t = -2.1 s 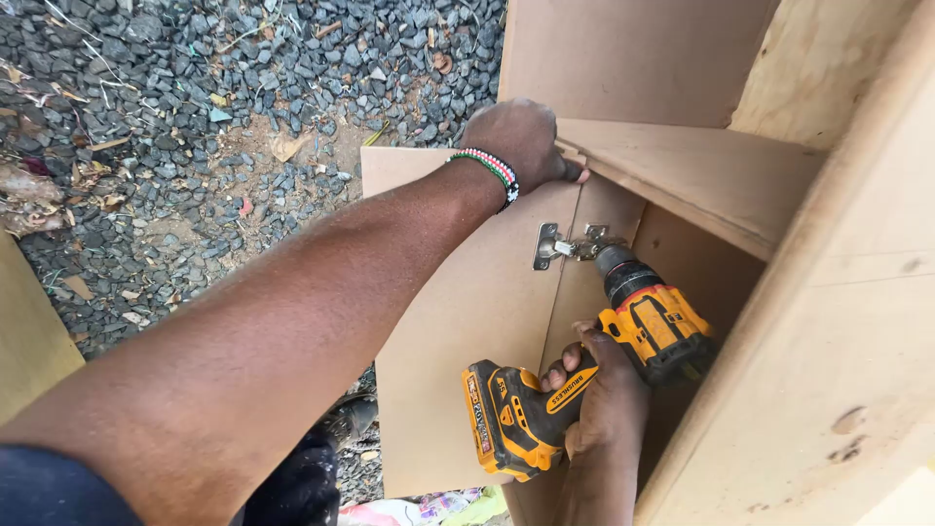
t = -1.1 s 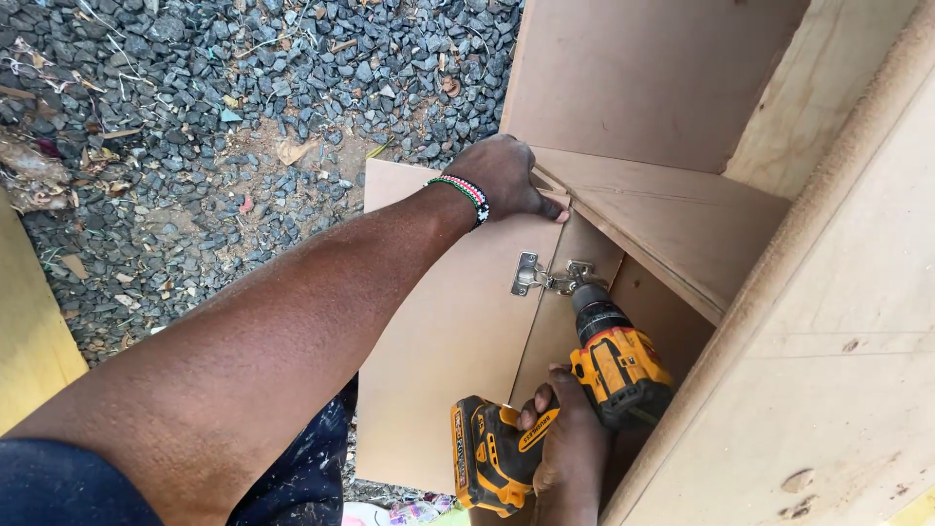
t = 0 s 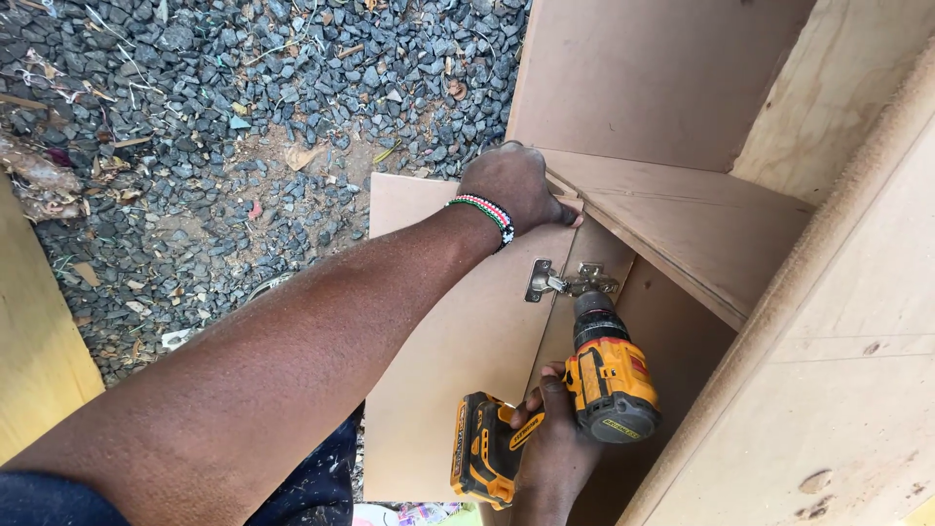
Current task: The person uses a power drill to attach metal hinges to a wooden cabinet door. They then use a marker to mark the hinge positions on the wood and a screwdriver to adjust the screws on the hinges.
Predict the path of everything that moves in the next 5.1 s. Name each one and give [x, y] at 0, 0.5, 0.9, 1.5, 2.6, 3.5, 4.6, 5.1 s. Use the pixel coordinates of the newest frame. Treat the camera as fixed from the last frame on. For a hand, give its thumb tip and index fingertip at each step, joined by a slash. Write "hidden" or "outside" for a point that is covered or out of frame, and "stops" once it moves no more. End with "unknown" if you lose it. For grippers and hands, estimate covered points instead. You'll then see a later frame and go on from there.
left hand: [587, 224]/[535, 180] [589, 227]/[537, 183] [588, 225]/[537, 183] [589, 223]/[540, 186] [584, 229]/[532, 194] [592, 246]/[538, 205] [591, 205]/[523, 212] [612, 250]/[517, 264]
right hand: [548, 377]/[549, 374] [552, 364]/[551, 390] [545, 376]/[550, 376] [545, 368]/[552, 370] [526, 389]/[538, 380] [536, 370]/[545, 361] unknown

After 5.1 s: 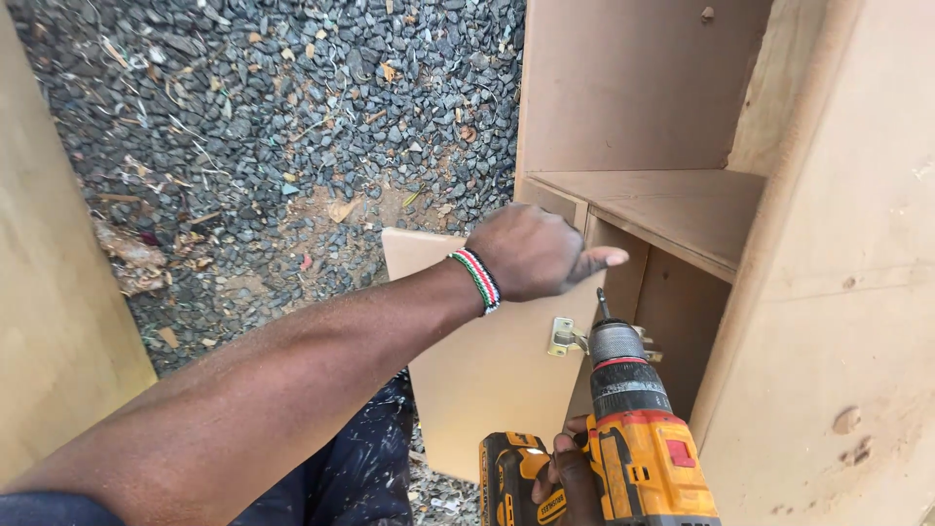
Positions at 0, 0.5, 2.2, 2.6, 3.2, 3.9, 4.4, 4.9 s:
small cabinet door with metal hinges: [489, 365] [448, 286] [795, 165] [852, 184] stops
left hand: [620, 249]/[544, 275] [727, 340]/[616, 263] outside outside outside unknown

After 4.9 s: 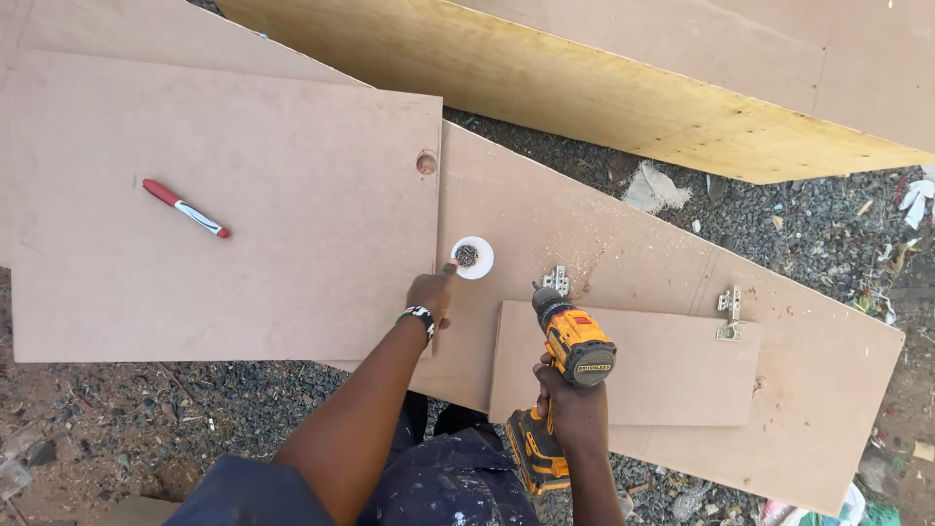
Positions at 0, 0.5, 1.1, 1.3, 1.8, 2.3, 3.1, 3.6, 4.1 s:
orange and black cordless drill: [570, 358] [601, 368] [598, 383] [591, 381] [602, 390] [624, 370] [650, 388] [645, 385] [638, 377]
left hand: [455, 254]/[452, 286] [451, 249]/[457, 243] [521, 317]/[528, 309] [529, 320]/[531, 307] [538, 323]/[537, 306] [533, 316]/[536, 310] [542, 318]/[537, 319] [536, 314]/[544, 314] [558, 318]/[555, 321]
right hand: [539, 368]/[540, 361] [573, 385]/[573, 377] [571, 398]/[571, 389] [564, 392]/[563, 385] [574, 401]/[577, 392] [591, 389]/[604, 389] [600, 403]/[604, 400] [602, 401]/[607, 399] [612, 398]/[633, 356]

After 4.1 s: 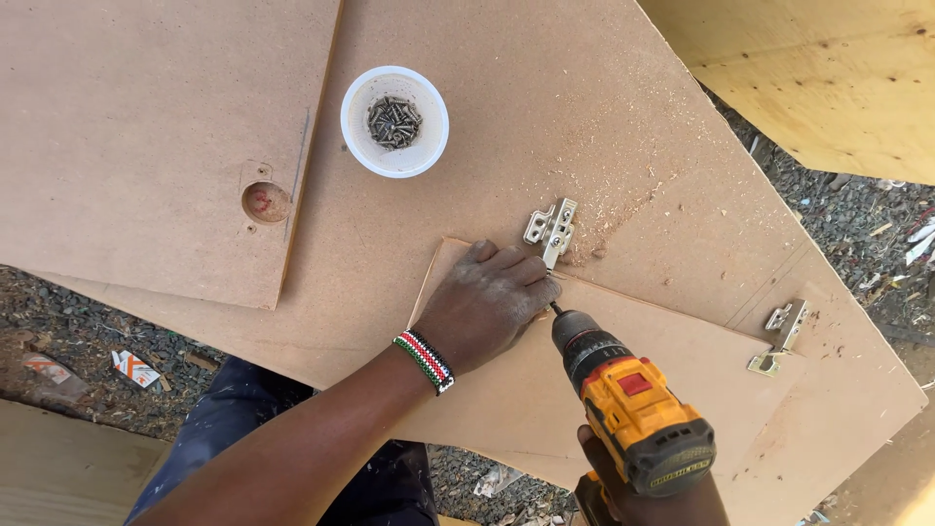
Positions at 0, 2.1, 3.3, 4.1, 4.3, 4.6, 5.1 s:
orange and black cordless drill: [634, 416] [577, 416] [828, 508] [830, 499] [832, 498] [847, 485] [852, 480]
left hand: [543, 298]/[538, 301] [447, 228]/[460, 200] [741, 381]/[773, 357] [754, 389]/[777, 370] [754, 386]/[778, 373] [764, 384]/[775, 380] [761, 387]/[761, 385]
right hand: [584, 440]/[633, 378] [499, 428]/[521, 402] [785, 493]/[773, 482] [785, 486]/[771, 476] [787, 483]/[771, 477] [799, 483]/[790, 484] [800, 483]/[811, 490]

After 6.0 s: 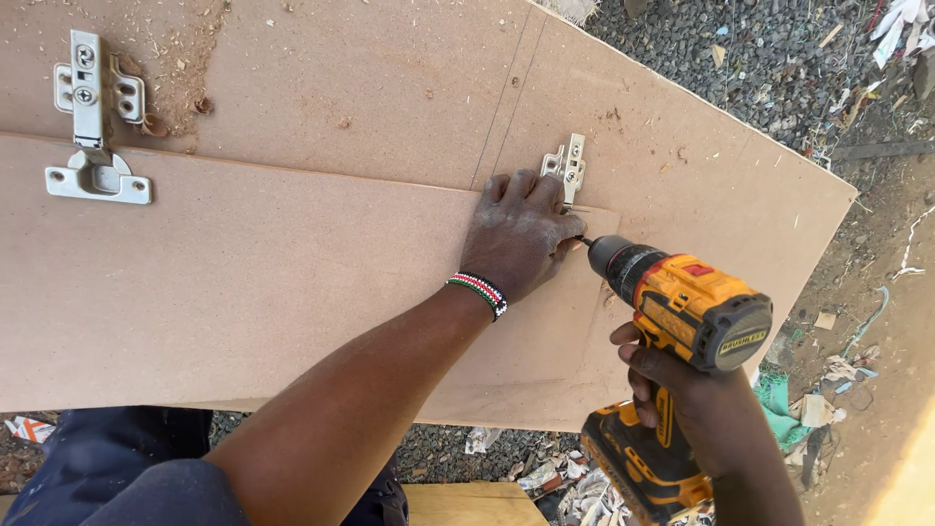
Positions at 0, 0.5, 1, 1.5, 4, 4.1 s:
orange and black cordless drill: [684, 330] [666, 348] [648, 328] [661, 301] outside outside
left hand: [574, 236]/[572, 234] [512, 181]/[533, 175] [523, 228]/[531, 215] [535, 226]/[540, 206] outside outside
right hand: [630, 356]/[621, 343] [605, 362]/[589, 336] [591, 338]/[580, 333] [617, 334]/[625, 311] outside outside

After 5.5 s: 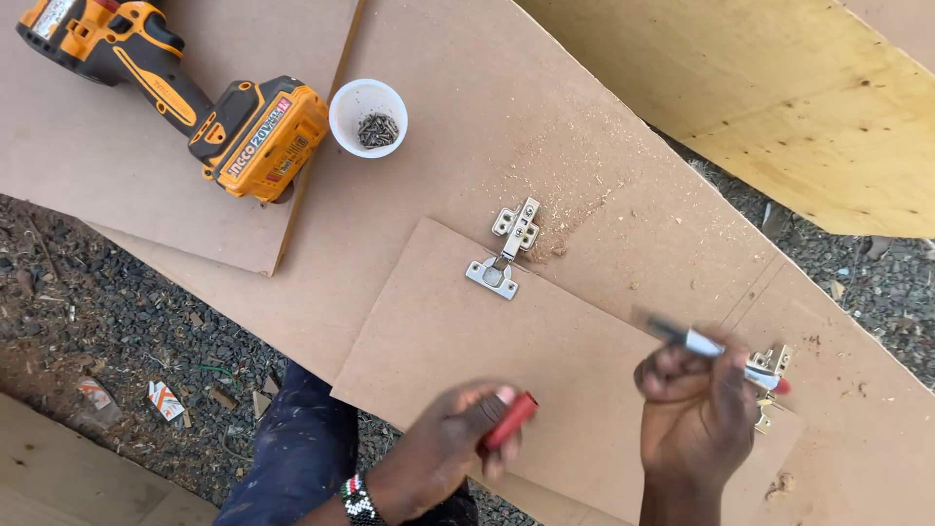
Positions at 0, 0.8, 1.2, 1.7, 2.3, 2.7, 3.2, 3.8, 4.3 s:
red and silver marker: [713, 351] [591, 169] [573, 162] [571, 225] [579, 235] [586, 231] [568, 230] [557, 234] [561, 233]
left hand: [509, 387]/[520, 415] [519, 253]/[497, 249] [519, 248]/[497, 251] [500, 235]/[488, 247] [524, 243]/[498, 224] [517, 253]/[494, 244] [509, 254]/[490, 246] stops
right hand: [710, 349]/[697, 332] [528, 236]/[590, 216] [515, 224]/[580, 206] [591, 223]/[605, 202] [575, 234]/[569, 206] [547, 249]/[543, 234] [533, 247]/[535, 236] stops

